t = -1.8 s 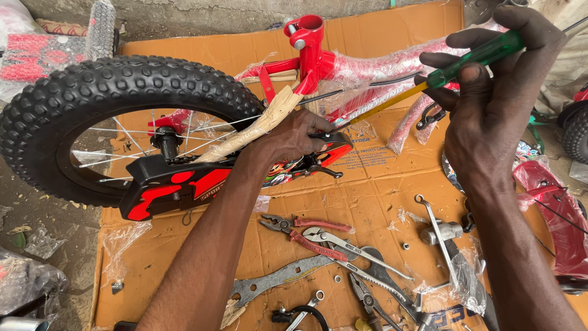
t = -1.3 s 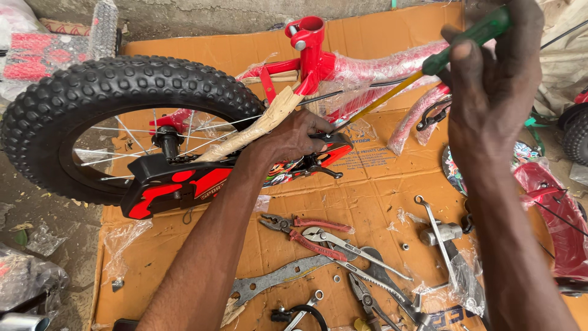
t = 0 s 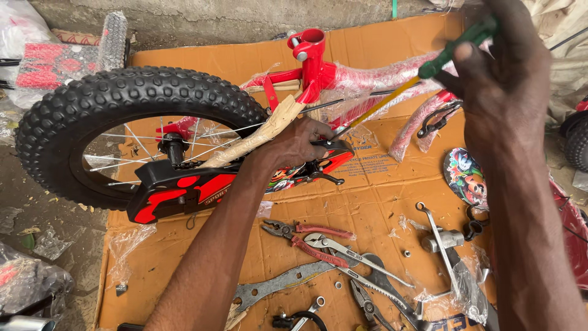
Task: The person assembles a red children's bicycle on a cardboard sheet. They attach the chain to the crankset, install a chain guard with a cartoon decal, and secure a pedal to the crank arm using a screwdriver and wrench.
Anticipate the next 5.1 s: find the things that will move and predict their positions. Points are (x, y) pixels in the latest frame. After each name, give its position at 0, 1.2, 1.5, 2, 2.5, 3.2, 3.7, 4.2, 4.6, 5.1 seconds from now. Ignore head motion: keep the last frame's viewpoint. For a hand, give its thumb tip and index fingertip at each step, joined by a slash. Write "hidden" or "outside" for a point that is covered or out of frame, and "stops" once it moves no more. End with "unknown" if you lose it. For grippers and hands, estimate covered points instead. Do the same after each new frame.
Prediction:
red children's bicycle frame with rear wheel: (250, 121) (254, 123) (252, 125) (253, 124) (260, 122) (257, 123) (259, 125) (262, 128) (257, 121) (256, 119)
screwdriver with green handle and yellow shaft: (415, 80) (420, 83) (416, 90) (399, 93) (407, 95) (407, 84) (405, 77) (398, 87) (394, 91) (421, 105)
left hand: (321, 155)/(332, 139) (322, 159)/(332, 138) (318, 159)/(335, 144) (318, 158)/(334, 144) (320, 157)/(334, 145) (338, 151)/(331, 144) (323, 154)/(336, 141) (332, 153)/(337, 142) stops
right hand: (452, 48)/(472, 16) (449, 48)/(463, 27) (441, 86)/(437, 62) (459, 91)/(414, 76) (448, 98)/(417, 78) (415, 78)/(425, 82) (426, 83)/(417, 76) (413, 81)/(407, 73) (434, 95)/(404, 88) (437, 116)/(418, 101)

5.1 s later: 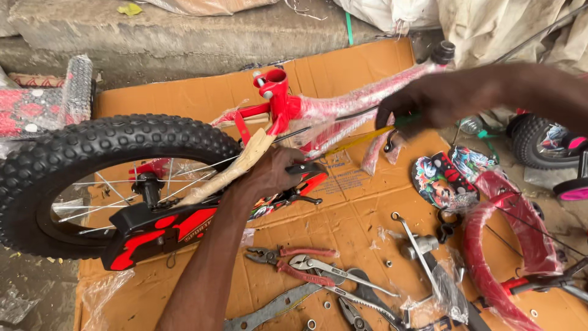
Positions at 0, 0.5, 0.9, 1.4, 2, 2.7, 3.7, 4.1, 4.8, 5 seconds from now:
red children's bicycle frame with rear wheel: (231, 154) (233, 162) (236, 149) (215, 167) (208, 177) (204, 176) (218, 159) (209, 180) (206, 173) (208, 162)
screwdriver with green handle and yellow shaft: (381, 131) (320, 54) (309, 53) (284, 74) (348, 206) hidden (331, 216) stops
left hand: (306, 177)/(305, 161) (305, 168)/(297, 165) (231, 180)/(202, 175) (215, 161)/(195, 174) (265, 176)/(237, 159) (112, 172)/(109, 173) (123, 158)/(132, 171) (124, 153)/(138, 174) (131, 152)/(143, 173) (134, 155)/(148, 178)
right hand: (397, 140)/(379, 126) (319, 94)/(323, 89) (314, 85)/(322, 95) (290, 99)/(290, 94) (351, 230)/(352, 225) (258, 194)/(261, 162) (168, 168)/(171, 125) (134, 129)/(131, 89) (176, 86)/(180, 93) (175, 133)/(187, 153)

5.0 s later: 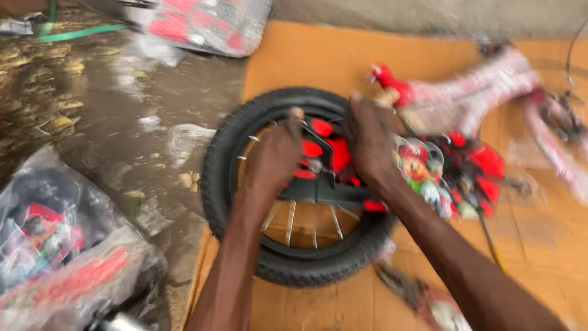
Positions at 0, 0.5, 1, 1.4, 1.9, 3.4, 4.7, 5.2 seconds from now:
red children's bicycle frame with rear wheel: (386, 147) (381, 147) (360, 151) (377, 149) (376, 155) (393, 163) (390, 163) (381, 160)
screwdriver with green handle and yellow shaft: (493, 250) (493, 250) (493, 250) (493, 250) (493, 250) (469, 307) (462, 296) (453, 294)
left hand: (297, 108)/(293, 135) (292, 101)/(285, 128) (290, 104)/(285, 104) (283, 103)/(279, 105) (324, 130)/(297, 110) (461, 222)/(446, 149) (444, 229)/(462, 150) (434, 226)/(456, 156)
right hand: (356, 94)/(358, 124) (345, 67)/(355, 89) (337, 83)/(336, 87) (332, 120)/(330, 155) outside outside outside/(485, 325) outside

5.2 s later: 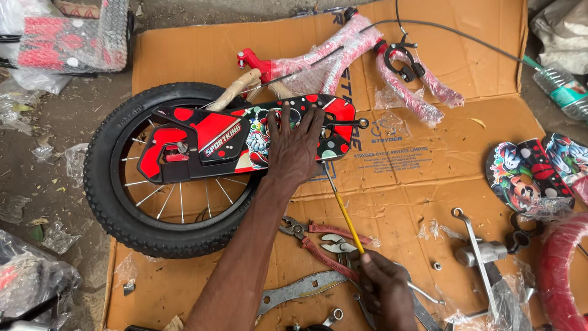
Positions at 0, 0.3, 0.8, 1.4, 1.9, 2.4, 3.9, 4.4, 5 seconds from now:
red children's bicycle frame with rear wheel: (253, 125) (252, 125) (254, 126) (253, 127) (251, 123) (255, 115) (321, 133) (324, 150) (314, 156)
screwdriver with green handle and yellow shaft: (349, 223) (349, 226) (343, 227) (342, 229) (401, 259) (426, 241) stops
left hand: (319, 172)/(317, 110) (317, 171)/(318, 109) (325, 170)/(317, 108) (320, 170)/(317, 109) (314, 181)/(316, 105) (246, 94)/(247, 80) (286, 184)/(264, 174) (291, 181)/(263, 167) (272, 158)/(228, 130)
right hand: (366, 259)/(350, 261) (372, 255)/(349, 258) (346, 258)/(356, 243) (361, 259)/(343, 262) (416, 279)/(422, 252) (353, 276)/(346, 247) (489, 48)/(552, 38) (478, 81)/(515, 70) (480, 89)/(483, 82)

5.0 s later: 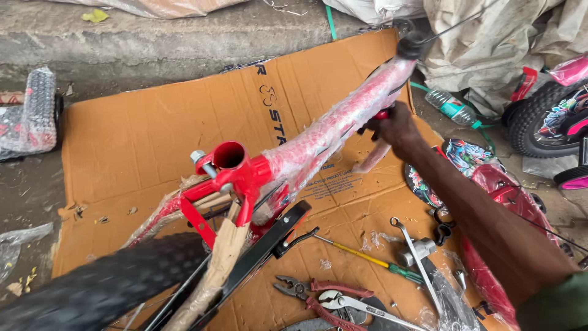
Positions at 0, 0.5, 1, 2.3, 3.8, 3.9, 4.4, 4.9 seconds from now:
red children's bicycle frame with rear wheel: (239, 216) (267, 167) (227, 174) (261, 174) (265, 160) (269, 161) (257, 162) (245, 174)
black bicycle pedal: hidden hidden hidden hidden (541, 152) (501, 172) (423, 212) (348, 234)
left hand: (194, 234)/(142, 219) (170, 200)/(104, 162) (166, 197)/(84, 179) (256, 46)/(261, 73) (256, 67)/(260, 77) (257, 61)/(258, 76) (258, 43)/(265, 65) (251, 48)/(262, 78)
right hand: (371, 119)/(372, 113) (393, 111)/(405, 82) (358, 82)/(361, 71) (459, 263)/(479, 249) (513, 171)/(529, 143) (495, 196)/(497, 162) (420, 246)/(423, 195) (343, 222)/(357, 209)

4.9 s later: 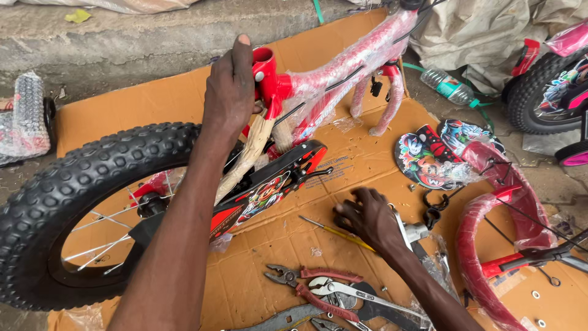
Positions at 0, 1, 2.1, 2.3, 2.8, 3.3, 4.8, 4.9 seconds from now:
black bicycle pedal: (347, 219) (298, 218) (340, 178) (337, 179) (336, 176) stops
left hand: (244, 38)/(258, 68) (240, 37)/(256, 61) (312, 165)/(326, 142) (311, 159)/(322, 151) (312, 156)/(321, 152) (315, 161)/(320, 154) (312, 155)/(321, 151) (311, 156)/(323, 150)
right hand: (341, 207)/(355, 195) (285, 221)/(312, 184) (346, 183)/(355, 171) (343, 181)/(353, 171) (334, 188)/(355, 165) (361, 176)/(337, 187) (357, 175)/(339, 179) (363, 178)/(351, 179)

